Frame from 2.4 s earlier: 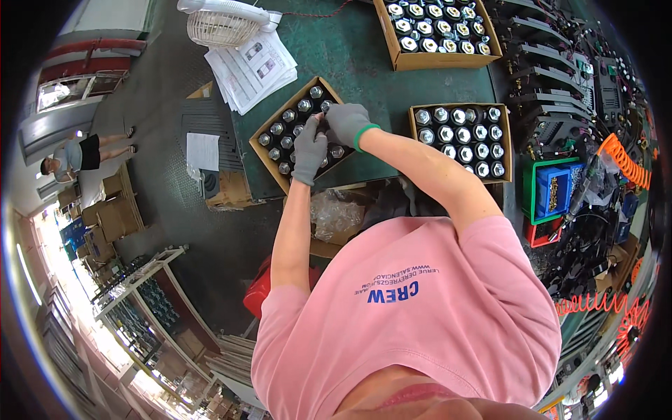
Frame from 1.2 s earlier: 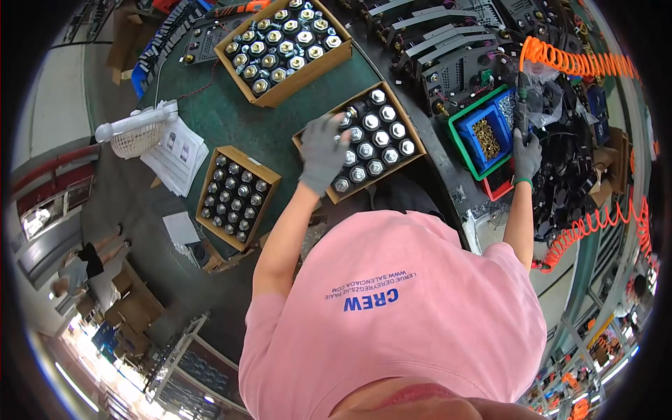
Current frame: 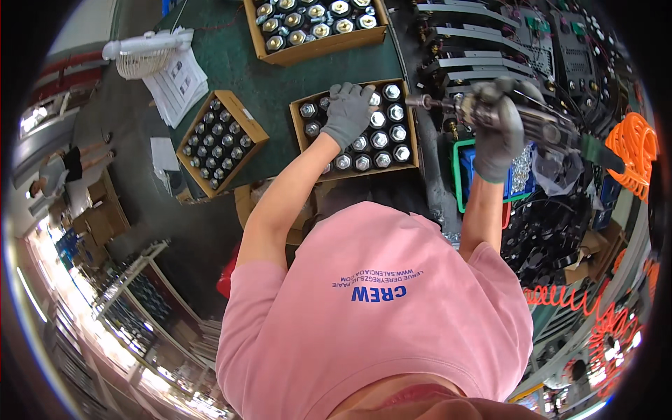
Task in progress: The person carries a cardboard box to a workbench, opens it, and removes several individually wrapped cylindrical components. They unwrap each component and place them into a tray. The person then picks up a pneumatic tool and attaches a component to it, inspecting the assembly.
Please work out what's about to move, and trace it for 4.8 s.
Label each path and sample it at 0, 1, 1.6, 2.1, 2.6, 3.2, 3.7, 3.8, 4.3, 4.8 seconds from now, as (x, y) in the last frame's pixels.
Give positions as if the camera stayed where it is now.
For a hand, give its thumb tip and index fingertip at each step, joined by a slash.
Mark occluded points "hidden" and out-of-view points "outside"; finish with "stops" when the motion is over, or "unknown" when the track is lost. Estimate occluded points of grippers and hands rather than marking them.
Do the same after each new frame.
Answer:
pneumatic socket driver with orange coiled hose: (514, 118) (430, 99) (418, 92) (429, 112) (449, 121) (458, 145) (461, 143) (466, 151) (462, 173) (436, 145)
left hand: (374, 108)/(370, 90) (376, 130)/(354, 99) (380, 129)/(355, 97) unknown
right hand: (504, 109)/(523, 82) (388, 91)/(401, 64) (381, 86)/(385, 67) (392, 105)/(399, 87) (415, 105)/(426, 89) (424, 135)/(444, 113) (426, 131)/(445, 112) (432, 139)/(453, 117) (425, 163)/(443, 145) (398, 134)/(410, 113)

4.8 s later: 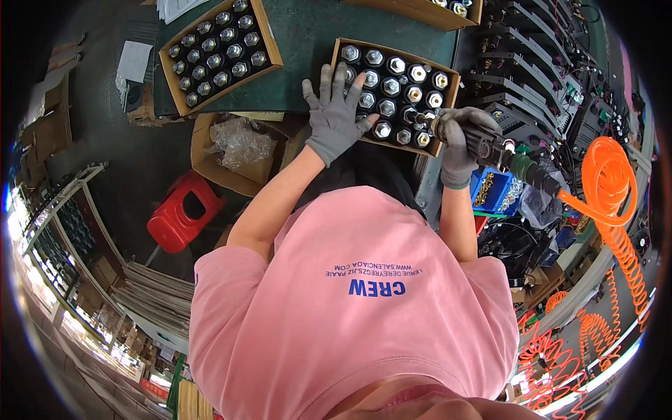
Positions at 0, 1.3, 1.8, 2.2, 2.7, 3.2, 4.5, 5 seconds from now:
pneumatic socket driver with orange coiled hose: (483, 148) (470, 132) (496, 126) (506, 137) (508, 130) (509, 139) (523, 148) (525, 147)
left hand: (375, 118)/(362, 76) (362, 104)/(359, 76) (447, 139)/(442, 93) (457, 136)/(451, 113) (450, 142)/(455, 104) (457, 144)/(461, 119) (476, 147)/(478, 112) (478, 159)/(482, 110)
right hand: (451, 122)/(475, 110) (433, 114)/(456, 91) (532, 127)/(520, 100) (529, 138)/(523, 100) (534, 137)/(536, 102) (535, 148)/(543, 111) (545, 133)/(549, 118) (547, 133)/(565, 132)

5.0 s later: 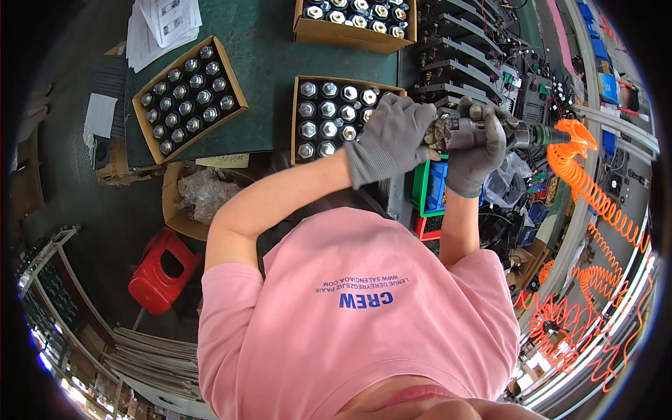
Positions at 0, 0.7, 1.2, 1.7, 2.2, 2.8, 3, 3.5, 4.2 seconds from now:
pneumatic socket driver with orange coiled hose: (475, 134) (471, 115) (466, 102) (468, 83) (502, 60) (509, 119) (494, 132) (492, 151) (497, 178)
left hand: (437, 156)/(432, 114) (428, 145)/(425, 106) (440, 126)/(439, 124) (437, 97)/(437, 78) (515, 88)/(510, 58) (516, 116)/(506, 116) (505, 131)/(495, 135) (499, 149)/(494, 153) (502, 178)/(496, 178)
right hand: (490, 117)/(505, 112) (479, 91)/(483, 88) (485, 82)/(483, 67) (498, 88)/(491, 82) (507, 114)/(482, 100) (553, 94)/(523, 69) (528, 94)/(505, 74) (523, 146)/(505, 114) (531, 191)/(520, 149)

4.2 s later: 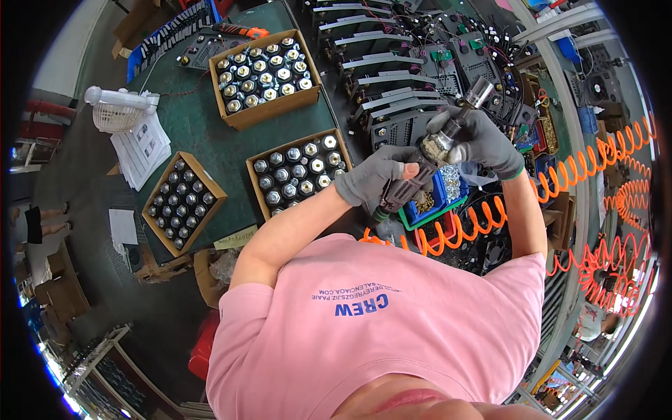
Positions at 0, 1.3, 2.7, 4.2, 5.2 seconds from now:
pneumatic socket driver with orange coiled hose: (418, 168) (406, 153) (418, 181) (439, 157) (434, 172)
left hand: (416, 166)/(432, 165) (409, 143)/(426, 122) (420, 174)/(428, 184) (428, 177)/(441, 154) (427, 173)/(444, 174)
right hand: (454, 161)/(430, 126) (430, 117)/(420, 108) (453, 166)/(440, 142) (482, 186)/(465, 128) (485, 168)/(464, 138)

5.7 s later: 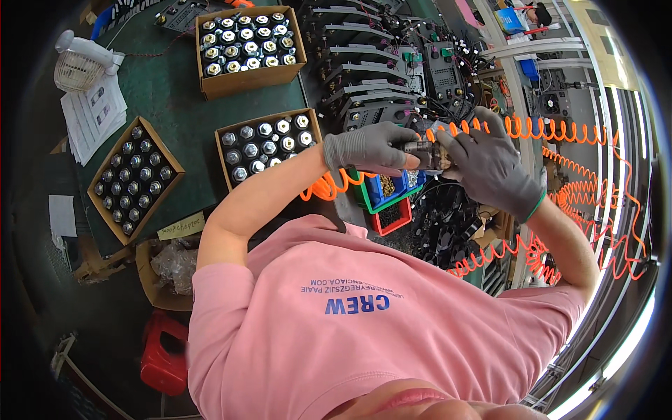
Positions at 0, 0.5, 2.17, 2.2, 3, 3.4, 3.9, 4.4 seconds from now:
pneumatic socket driver with orange coiled hose: (422, 153) (423, 148) (428, 148) (425, 147) (416, 140) (416, 120) (425, 97) (421, 101)
left hand: (416, 166)/(417, 157) (418, 161)/(414, 155) (424, 168)/(422, 136) (423, 167)/(421, 135) (413, 156)/(422, 139) (413, 142)/(424, 125) (419, 121)/(417, 75) (424, 129)/(419, 89)
right hand: (448, 167)/(445, 132) (453, 156)/(449, 128) (461, 155)/(458, 133) (462, 155)/(457, 132) (453, 141)/(436, 112) (453, 122)/(431, 97) (455, 70)/(456, 74) (463, 102)/(444, 74)

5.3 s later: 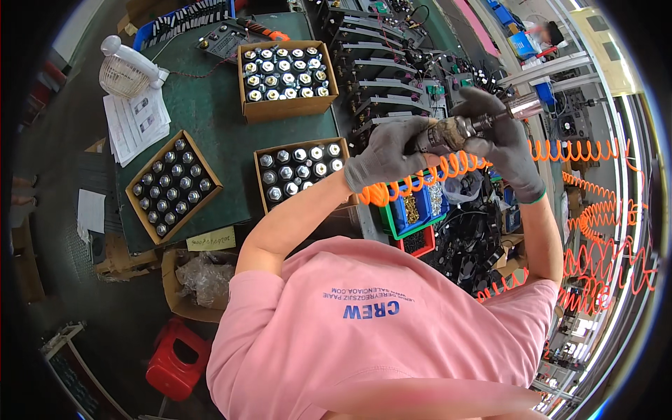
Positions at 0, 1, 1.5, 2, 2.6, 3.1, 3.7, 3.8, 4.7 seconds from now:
left hand: (435, 162)/(435, 123) (435, 151)/(428, 114) (438, 147)/(427, 109) (435, 151)/(425, 113) (432, 159)/(429, 126) (435, 149)/(422, 110) (437, 149)/(428, 115) (436, 153)/(427, 120) (432, 153)/(421, 114)
right hand: (472, 136)/(462, 93) (463, 112)/(461, 110) (452, 108)/(455, 107) (447, 112)/(446, 108) (456, 128)/(447, 111) (458, 105)/(447, 101) (453, 112)/(451, 111) (455, 114)/(444, 102) (442, 114)/(441, 111)

